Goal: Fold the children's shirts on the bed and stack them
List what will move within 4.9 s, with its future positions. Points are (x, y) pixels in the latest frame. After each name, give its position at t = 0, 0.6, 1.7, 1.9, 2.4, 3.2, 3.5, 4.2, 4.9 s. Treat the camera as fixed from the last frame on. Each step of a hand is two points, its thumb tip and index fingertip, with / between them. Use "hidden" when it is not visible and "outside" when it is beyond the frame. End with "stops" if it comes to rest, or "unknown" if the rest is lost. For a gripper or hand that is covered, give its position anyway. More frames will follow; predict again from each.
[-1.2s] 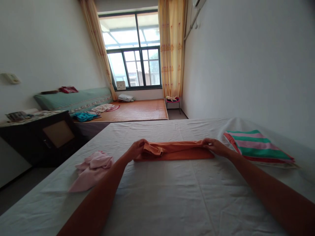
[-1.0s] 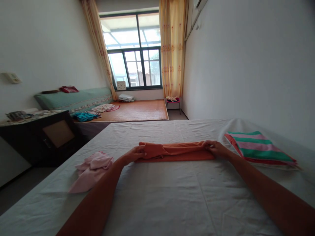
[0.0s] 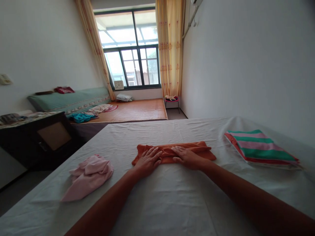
orange children's shirt: (174, 152) (173, 154) (169, 152) (170, 146) (171, 145) (171, 147) (171, 148) (175, 150) (172, 150)
left hand: (161, 161)/(164, 152) (159, 158)/(162, 155) (145, 134)/(148, 134) (147, 120)/(148, 120) (149, 121)/(149, 122) (149, 129)/(148, 130) (149, 131)/(148, 132) (149, 156)/(151, 157) (148, 143)/(151, 145)
right hand: (175, 159)/(169, 152) (196, 146)/(194, 146) (191, 151)/(189, 151) (190, 138)/(189, 138) (189, 132)/(187, 132) (190, 128)/(193, 131) (191, 128)/(191, 129) (204, 143)/(201, 143) (172, 153)/(167, 143)

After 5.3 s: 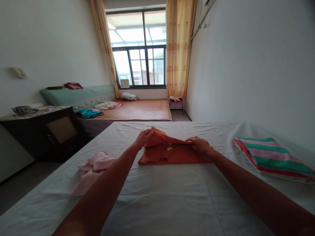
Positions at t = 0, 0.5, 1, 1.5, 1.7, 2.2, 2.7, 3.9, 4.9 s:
orange children's shirt: (175, 150) (177, 146) (178, 147) (181, 150) (181, 151) (180, 151) (182, 152) (182, 153) (154, 155)
left hand: (154, 132)/(155, 134) (154, 127)/(154, 129) (159, 131)/(161, 131) (157, 153)/(160, 156) (156, 146)/(160, 145) (162, 156)/(164, 155) (159, 148)/(161, 150) (162, 157)/(160, 149) (137, 141)/(142, 144)
right hand: (193, 146)/(186, 142) (197, 133)/(197, 134) (200, 135)/(198, 135) (208, 138)/(203, 135) (211, 135)/(205, 130) (201, 133)/(199, 134) (202, 136)/(199, 137) (204, 143)/(208, 143) (149, 143)/(151, 143)

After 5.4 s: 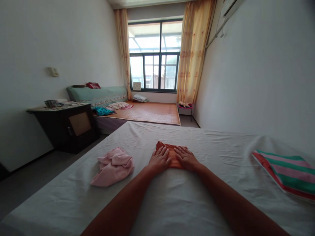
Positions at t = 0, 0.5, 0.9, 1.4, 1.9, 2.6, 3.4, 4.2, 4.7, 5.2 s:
orange children's shirt: (173, 155) (176, 155) (177, 155) (213, 156) outside outside stops
pink children's shirt: (114, 167) (114, 167) (114, 167) (114, 167) (114, 167) (118, 168) (186, 157) (222, 180) (222, 187) (214, 162)
left hand: (171, 158)/(169, 150) (172, 158)/(170, 150) (173, 159)/(172, 150) (174, 158)/(174, 152) (173, 158)/(174, 153) (122, 162)/(123, 159) (206, 121)/(193, 131) (156, 114)/(153, 121) (201, 192)/(203, 191) (174, 131)/(171, 133)
right hand: (176, 155)/(174, 149) (182, 151)/(186, 142) (183, 151)/(181, 150) (222, 154)/(215, 147) outside (280, 201)/(269, 190) (201, 193)/(196, 157) (228, 132)/(226, 126) (235, 164)/(229, 162) (256, 123)/(251, 124)

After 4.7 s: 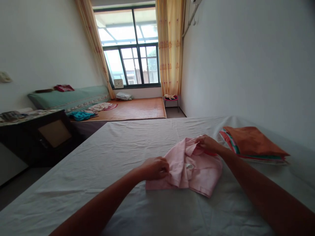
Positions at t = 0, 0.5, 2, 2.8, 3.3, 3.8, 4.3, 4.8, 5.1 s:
pink children's shirt: (188, 167) (176, 148) (182, 159) (169, 153) (169, 154) (170, 143) (172, 142) (173, 147) (171, 146)
left hand: (167, 175)/(168, 175) (137, 126)/(136, 129) (133, 137)/(136, 134) (131, 163)/(134, 160) (131, 172)/(134, 170) (142, 139)/(141, 139) (143, 147)/(145, 146) (150, 147)/(154, 143) (176, 151)/(180, 148)
right hand: (199, 145)/(195, 145) (208, 108)/(206, 109) (198, 121)/(197, 121) (207, 156)/(202, 156) (209, 166)/(204, 169) (195, 136)/(198, 143) (202, 150)/(201, 149) (195, 144)/(194, 143) (191, 143)/(192, 139)

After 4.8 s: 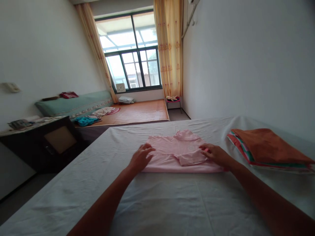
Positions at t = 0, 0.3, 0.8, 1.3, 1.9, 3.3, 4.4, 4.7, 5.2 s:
left hand: (152, 155)/(156, 151) (180, 160)/(185, 156) (178, 162)/(183, 162) (185, 169)/(185, 158) (181, 170)/(181, 157) (149, 136)/(150, 137) (168, 159)/(173, 156) (183, 161)/(185, 157) (179, 156)/(181, 150)
right hand: (202, 152)/(200, 150) (197, 150)/(197, 144) (201, 152)/(199, 149) (190, 163)/(186, 154) (196, 158)/(195, 151) (185, 127)/(186, 129) (202, 152)/(201, 154) (205, 152)/(204, 154) (205, 153)/(203, 148)

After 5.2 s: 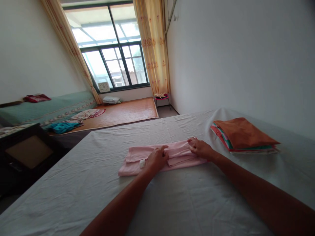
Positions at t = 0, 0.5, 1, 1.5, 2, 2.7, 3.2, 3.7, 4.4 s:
pink children's shirt: (165, 157) (164, 157) (166, 158) (166, 159) (164, 159) (165, 159) (178, 156) (192, 155) (185, 154)
left hand: (165, 154)/(167, 147) (174, 163)/(177, 152) (169, 163)/(167, 152) (158, 162)/(158, 153) (125, 158)/(128, 154) (130, 163)/(128, 162) (153, 142)/(154, 137) (198, 140)/(196, 135) (178, 161)/(175, 149)
right hand: (190, 147)/(188, 143) (178, 159)/(171, 152) (181, 155)/(178, 147) (190, 152)/(186, 146) (196, 147)/(199, 143) (194, 149)/(195, 146) (205, 142)/(203, 139) (210, 140)/(206, 137) (192, 147)/(196, 139)

